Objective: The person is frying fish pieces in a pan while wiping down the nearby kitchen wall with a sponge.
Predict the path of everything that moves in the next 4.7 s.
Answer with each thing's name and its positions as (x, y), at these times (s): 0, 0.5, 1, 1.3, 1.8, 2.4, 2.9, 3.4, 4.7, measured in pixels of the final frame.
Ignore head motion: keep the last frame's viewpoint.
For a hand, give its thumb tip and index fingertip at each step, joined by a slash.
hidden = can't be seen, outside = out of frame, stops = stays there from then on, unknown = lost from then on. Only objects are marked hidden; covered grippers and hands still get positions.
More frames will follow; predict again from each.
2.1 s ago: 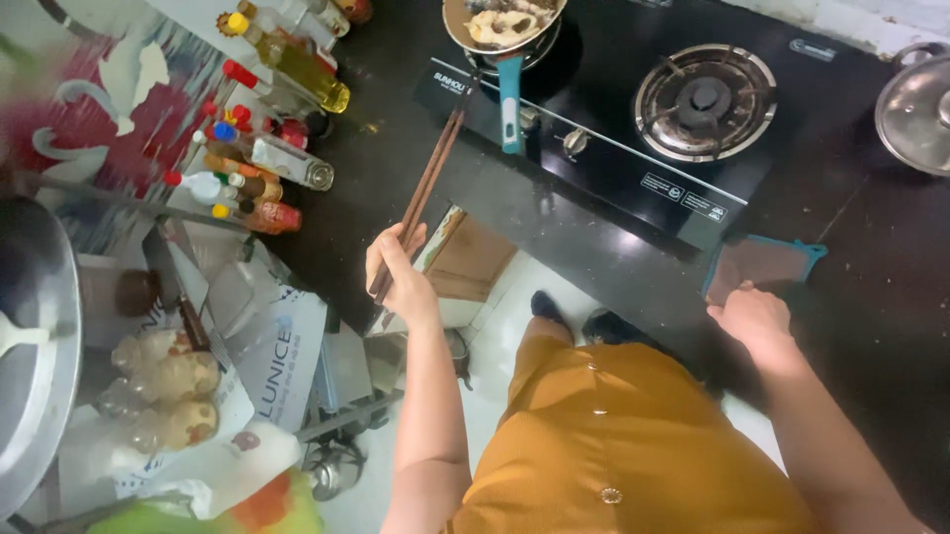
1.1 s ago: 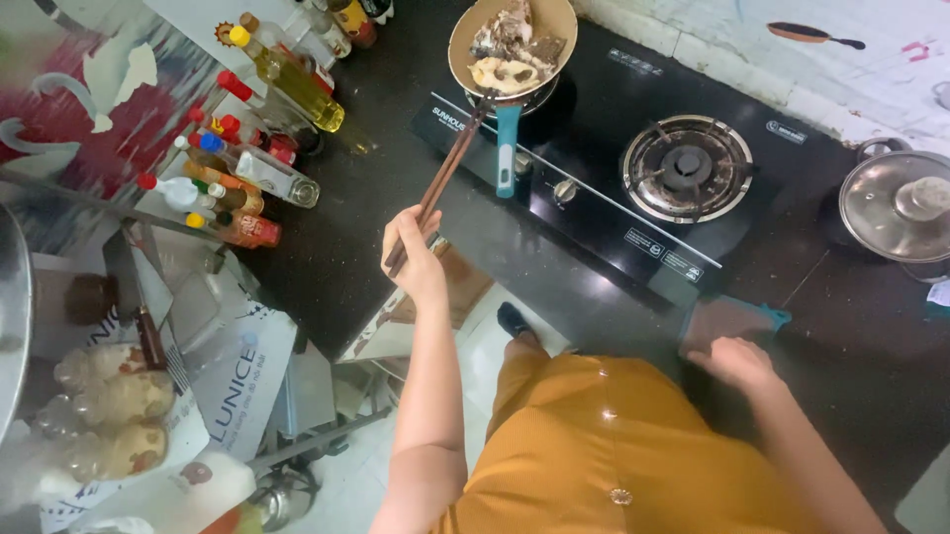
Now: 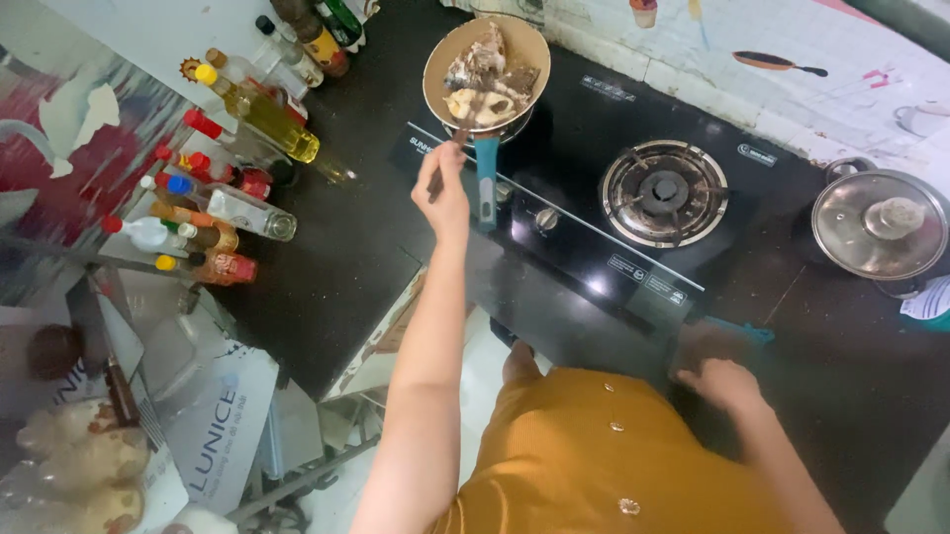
pair of brown wooden chopsticks: (457, 142) (425, 136) (444, 150) (477, 140) (496, 134) (472, 131) (423, 164) (433, 159) (477, 137)
left hand: (450, 150)/(455, 144) (410, 156)/(416, 151) (429, 173)/(435, 168) (465, 160)/(469, 156) (491, 147)/(491, 144) (452, 156)/(460, 151) (403, 186)/(411, 179) (420, 178)/(424, 174) (476, 138)/(473, 134)

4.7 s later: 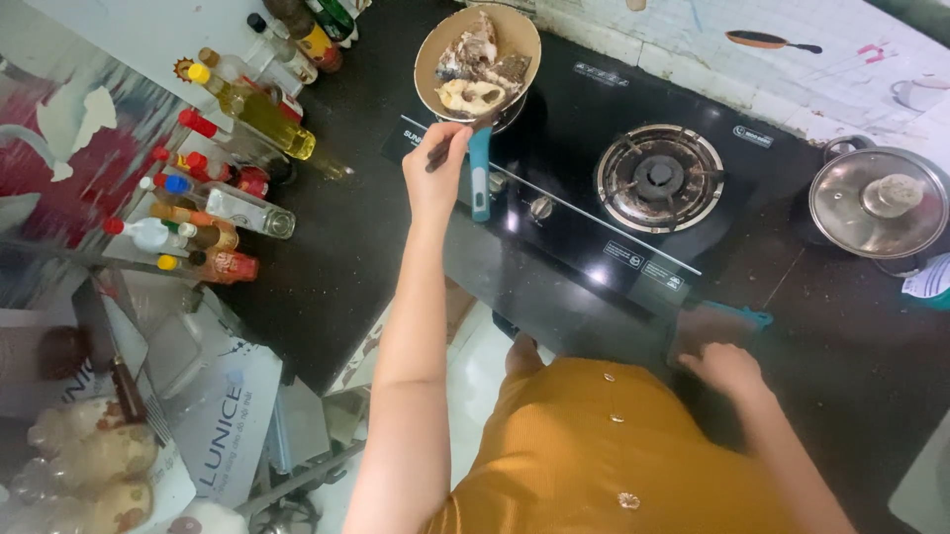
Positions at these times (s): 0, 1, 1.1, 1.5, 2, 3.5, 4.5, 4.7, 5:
pair of brown wooden chopsticks: (468, 131) (479, 138) (472, 141) (426, 139) (420, 144) (461, 148) (480, 138) (486, 139) (491, 136)
left hand: (466, 131)/(463, 128) (484, 142)/(477, 138) (476, 138)/(470, 133) (409, 136)/(413, 138) (404, 145)/(409, 148) (447, 161)/(444, 157) (484, 144)/(479, 143) (494, 147)/(487, 143) (500, 151)/(492, 146)

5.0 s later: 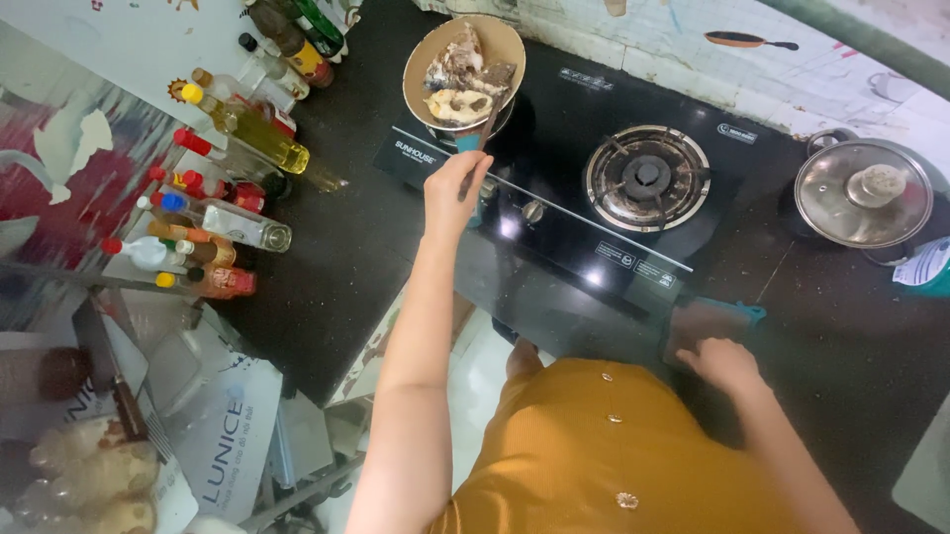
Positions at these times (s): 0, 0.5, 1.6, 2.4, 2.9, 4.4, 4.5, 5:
pair of brown wooden chopsticks: (481, 144) (479, 144) (472, 122) (511, 122) (502, 123) (461, 92) (462, 84) (465, 71)
left hand: (490, 158)/(483, 155) (487, 156)/(480, 150) (476, 133)/(468, 130) (532, 137)/(524, 133) (519, 134)/(511, 131) (448, 84)/(443, 92) (456, 72)/(449, 83) (463, 38)/(454, 55)

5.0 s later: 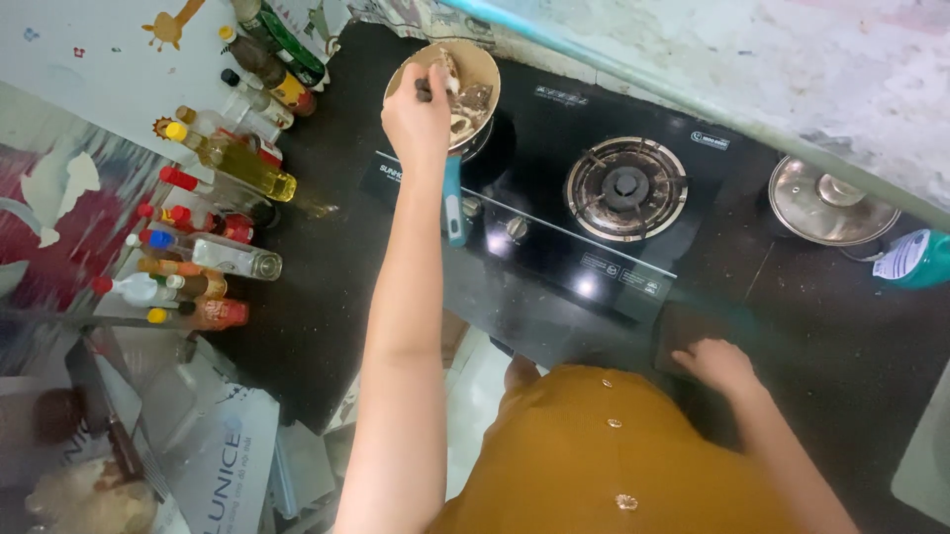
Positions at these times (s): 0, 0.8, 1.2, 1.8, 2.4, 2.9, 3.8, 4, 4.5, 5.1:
pair of brown wooden chopsticks: (442, 96) (387, 134) (392, 140) (392, 148) (444, 125) (445, 130) (446, 139) (448, 138) stops
left hand: (438, 66)/(430, 82) (360, 96)/(360, 124) (368, 106)/(372, 135) (371, 119)/(377, 144) (431, 106)/(430, 122) (443, 112)/(442, 126) (452, 123)/(452, 127) (448, 125)/(450, 134) (444, 135)/(445, 131) (442, 159)/(446, 156)

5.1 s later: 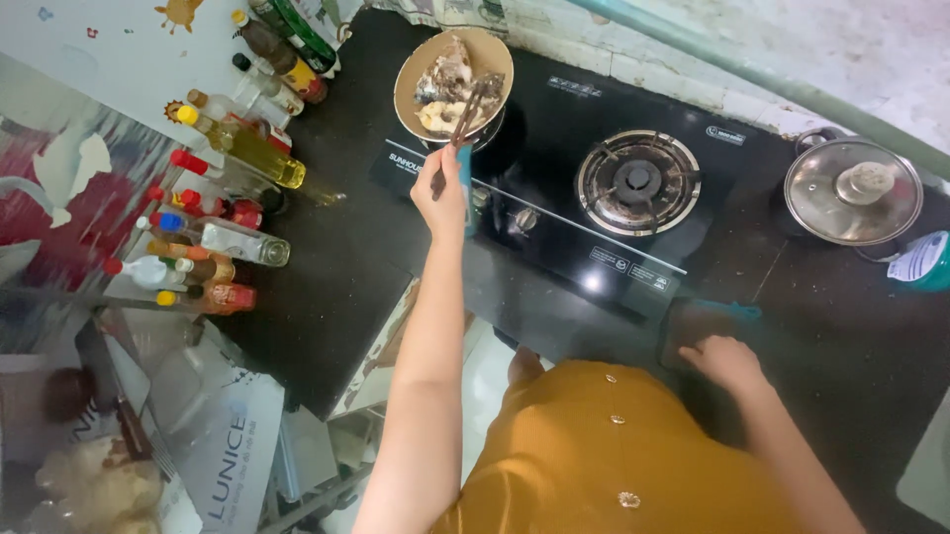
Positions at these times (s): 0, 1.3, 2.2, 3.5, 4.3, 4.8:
pair of brown wooden chopsticks: (460, 133) (411, 141) (407, 152) (448, 146) (499, 122) (504, 118)
left hand: (448, 152)/(452, 150) (405, 163)/(409, 155) (400, 177)/(405, 169) (449, 159)/(441, 153) (524, 125)/(515, 131) (529, 123)/(520, 132)

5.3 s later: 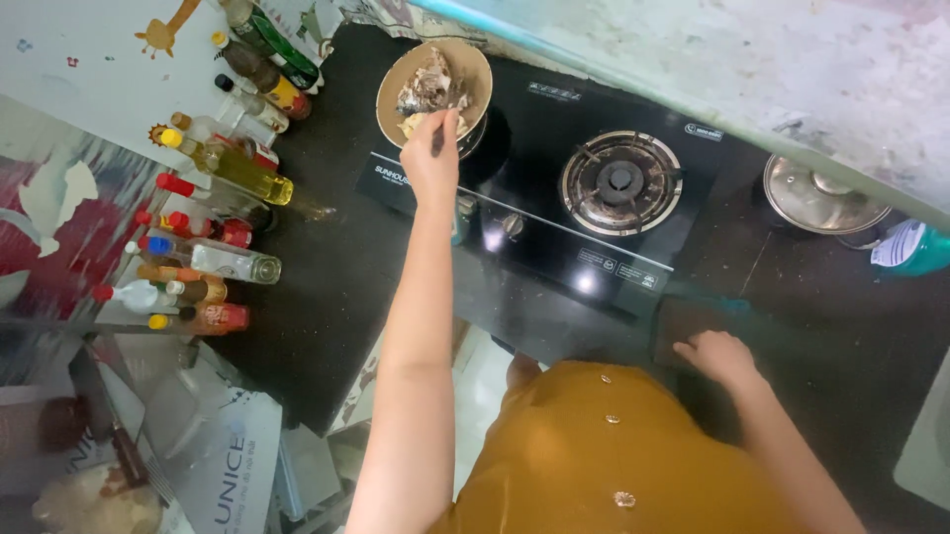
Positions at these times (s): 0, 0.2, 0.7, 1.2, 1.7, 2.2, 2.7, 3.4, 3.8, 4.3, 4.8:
pair of brown wooden chopsticks: (445, 119) (438, 117) (446, 125) (433, 138) (458, 148) (457, 146) (405, 144) (418, 145) (401, 131) (412, 128) (400, 126)
left hand: (453, 113)/(448, 112) (441, 112)/(437, 112) (445, 120)/(438, 118) (437, 147)/(429, 137) (475, 167)/(467, 154) (478, 162)/(469, 155) (373, 145)/(388, 144) (403, 145)/(408, 142) (394, 128)/(392, 125) (416, 124)/(412, 121) (392, 112)/(396, 118)

